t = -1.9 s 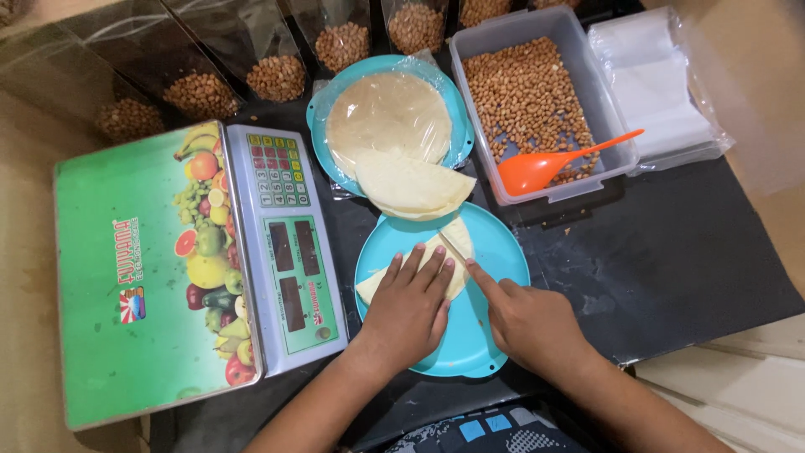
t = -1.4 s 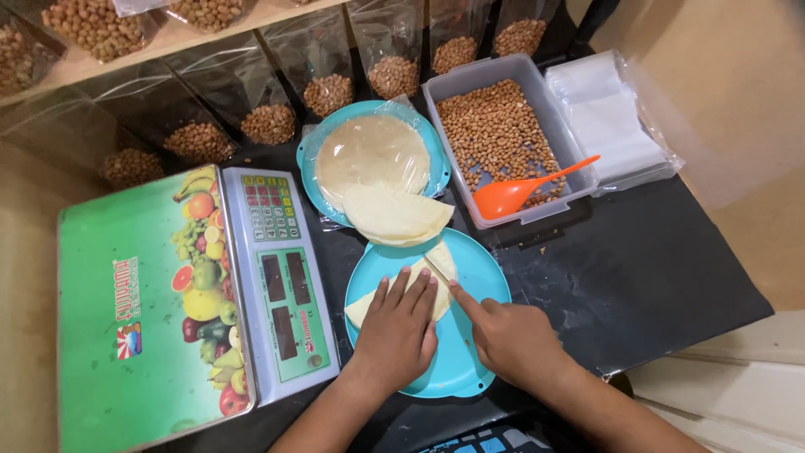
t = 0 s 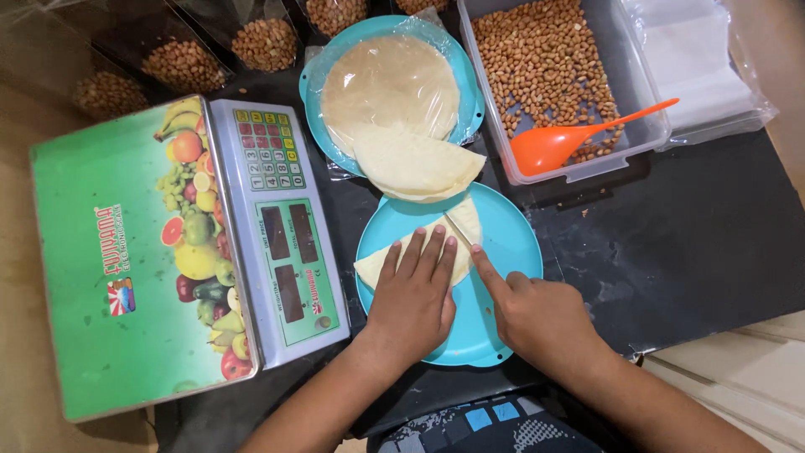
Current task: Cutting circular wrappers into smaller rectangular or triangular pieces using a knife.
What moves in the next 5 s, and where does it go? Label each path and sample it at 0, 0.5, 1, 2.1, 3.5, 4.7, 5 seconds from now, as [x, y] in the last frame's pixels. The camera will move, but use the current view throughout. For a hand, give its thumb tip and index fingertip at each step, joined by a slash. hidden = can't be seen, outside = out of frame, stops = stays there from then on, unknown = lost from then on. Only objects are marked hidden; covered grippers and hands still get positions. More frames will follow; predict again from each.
small knife with cream handle: [481, 255] [479, 253] [475, 254] [480, 267] [506, 299] [500, 258] [497, 272]
folded half-moon pastry wrapper: [426, 250] [425, 244] [422, 243] [428, 249] [424, 249] [434, 304] [447, 300]
left hand: [444, 295]/[448, 240] [442, 292]/[447, 237] [442, 292]/[445, 236] [447, 300]/[453, 243] [443, 297]/[448, 239] [450, 303]/[446, 260] [453, 292]/[459, 282]
right hand: [504, 304]/[474, 247] [508, 302]/[472, 243] [499, 305]/[470, 247] [500, 322]/[477, 259] [537, 351]/[499, 286] [518, 277]/[508, 241] [503, 238]/[493, 232]

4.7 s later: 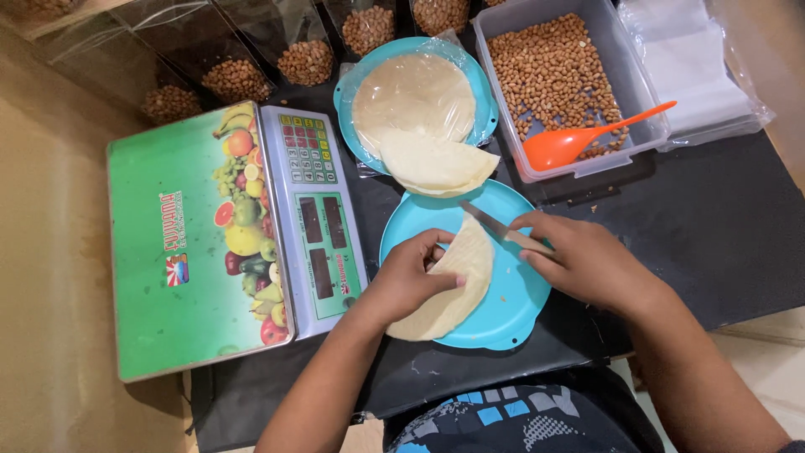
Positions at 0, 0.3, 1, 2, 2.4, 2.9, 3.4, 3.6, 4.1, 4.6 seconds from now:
small knife with cream handle: [507, 233] [503, 238] [503, 238] [503, 238] [503, 238] [503, 238] [503, 238] [496, 238] [565, 229] [496, 256]
folded half-moon pastry wrapper: [449, 284] [461, 278] [469, 276] [471, 280] [468, 277] [463, 270] [442, 273] [442, 273] [444, 261] [432, 251]
left hand: [464, 282]/[460, 246] [466, 268]/[472, 263] [471, 272]/[474, 263] [470, 286]/[469, 274] [468, 279]/[459, 273] [464, 264]/[463, 260] [444, 241]/[442, 243] [445, 241]/[440, 239] [477, 293]/[457, 261] [462, 285]/[466, 245]
right hand: [525, 257]/[516, 226] [510, 217]/[502, 215] [483, 233]/[487, 251] [477, 252]/[461, 242] [477, 253]/[472, 251] [482, 237]/[477, 212] [489, 230]/[497, 204] [489, 251]/[482, 214] [572, 244]/[555, 218] [505, 285]/[484, 238]

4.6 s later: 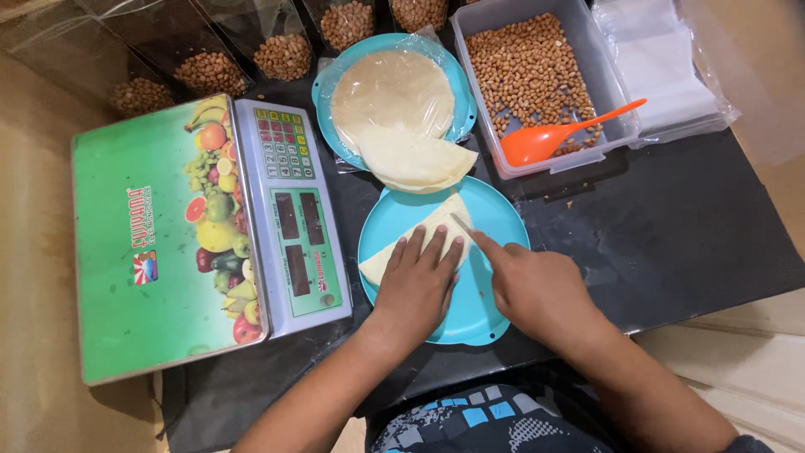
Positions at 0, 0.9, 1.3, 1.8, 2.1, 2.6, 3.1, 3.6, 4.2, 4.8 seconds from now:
small knife with cream handle: [489, 248] [462, 246] [462, 250] [471, 263] [478, 275] [498, 295] [506, 256] [470, 253] [458, 251] [459, 250]
folded half-moon pastry wrapper: [424, 245] [423, 244] [422, 244] [424, 244] [423, 243] [419, 242] [432, 239] [436, 234] stops
left hand: [454, 279]/[458, 239] [450, 277]/[448, 237] [450, 278]/[446, 239] [450, 278]/[446, 240] [450, 278]/[446, 239] [444, 271]/[438, 232] [454, 273]/[450, 235] [451, 270]/[443, 236] [447, 269]/[436, 234] [447, 269]/[436, 235]
right hand: [497, 278]/[476, 232] [488, 277]/[465, 232] [491, 283]/[469, 237] [503, 293]/[472, 245] [511, 306]/[476, 252] [530, 321]/[493, 265] [527, 295]/[499, 238] [489, 292]/[463, 237] [481, 290]/[455, 238] [481, 290]/[452, 236]

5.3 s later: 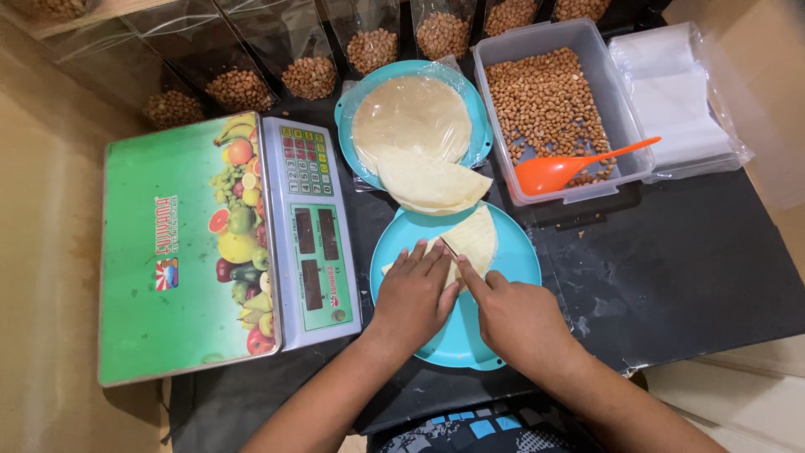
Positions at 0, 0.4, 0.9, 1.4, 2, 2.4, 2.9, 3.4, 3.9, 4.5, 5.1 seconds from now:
small knife with cream handle: [473, 272] [469, 271] [467, 272] [469, 268] [467, 269] [465, 274] [466, 280] [467, 288] [476, 302] [497, 327] [508, 336]
right hand: [487, 310]/[460, 256] [488, 308]/[459, 256] [487, 309]/[460, 254] [486, 306]/[460, 254] [485, 305]/[458, 252] [482, 306]/[458, 254] [482, 311]/[461, 260] [488, 322]/[465, 269] [498, 337]/[471, 281] [522, 364]/[487, 302] [534, 377]/[497, 311]

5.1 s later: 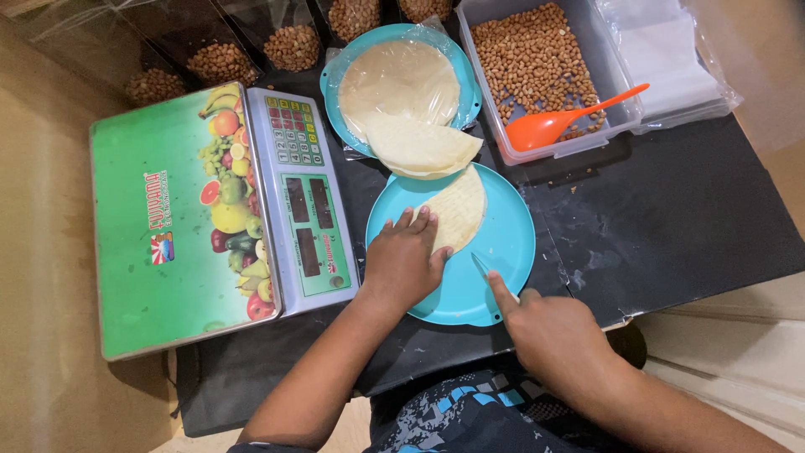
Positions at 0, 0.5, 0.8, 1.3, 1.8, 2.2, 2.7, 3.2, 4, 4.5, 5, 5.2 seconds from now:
small knife with cream handle: [503, 292] [538, 237] [542, 217] [511, 225] [471, 236] [456, 242] [451, 247] [449, 252] [450, 251] [464, 267] [480, 284] [485, 287]
folded half-moon pastry wrapper: [443, 219] [481, 236] [480, 235] [457, 207] [458, 207] [452, 213] [453, 213] [455, 214] [453, 207] [453, 213] stops
left hand: [444, 252]/[431, 214] [483, 281]/[471, 236] [484, 284]/[470, 241] [467, 255]/[449, 219] [451, 253]/[440, 230] [438, 264]/[433, 235] [437, 268]/[426, 238] [437, 270]/[428, 242] [431, 258]/[422, 233] [436, 260]/[422, 235] stops
right hand: [530, 330]/[492, 269] [548, 275]/[526, 219] [556, 252]/[535, 199] [534, 255]/[511, 218] [489, 266]/[461, 220] [478, 275]/[445, 229] [478, 284]/[444, 237] [477, 287]/[445, 238] [479, 283]/[445, 236] [496, 301]/[461, 256] [518, 324]/[478, 272] [520, 326]/[482, 276]

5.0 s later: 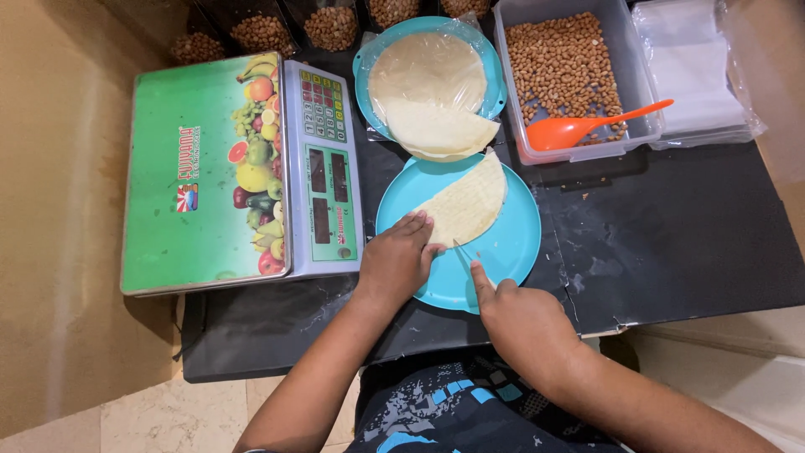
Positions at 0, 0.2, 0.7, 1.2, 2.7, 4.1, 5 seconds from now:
small knife with cream handle: [481, 277] [485, 280] [534, 252] [502, 219] [537, 203] [510, 204] [521, 173]
folded half-moon pastry wrapper: [460, 209] [461, 208] [462, 207] [440, 181] [498, 171] [461, 191] [452, 193]
left hand: [440, 247]/[429, 221] [440, 247]/[429, 221] [446, 252]/[442, 227] [383, 191]/[391, 194] [499, 145]/[497, 134] [463, 179]/[461, 167] [478, 226]/[479, 183]
right hand: [510, 315]/[478, 261] [512, 318]/[482, 265] [551, 294]/[533, 239] [521, 239]/[505, 212] [602, 110]/[593, 43] [504, 220]/[511, 187] [527, 207]/[516, 164]

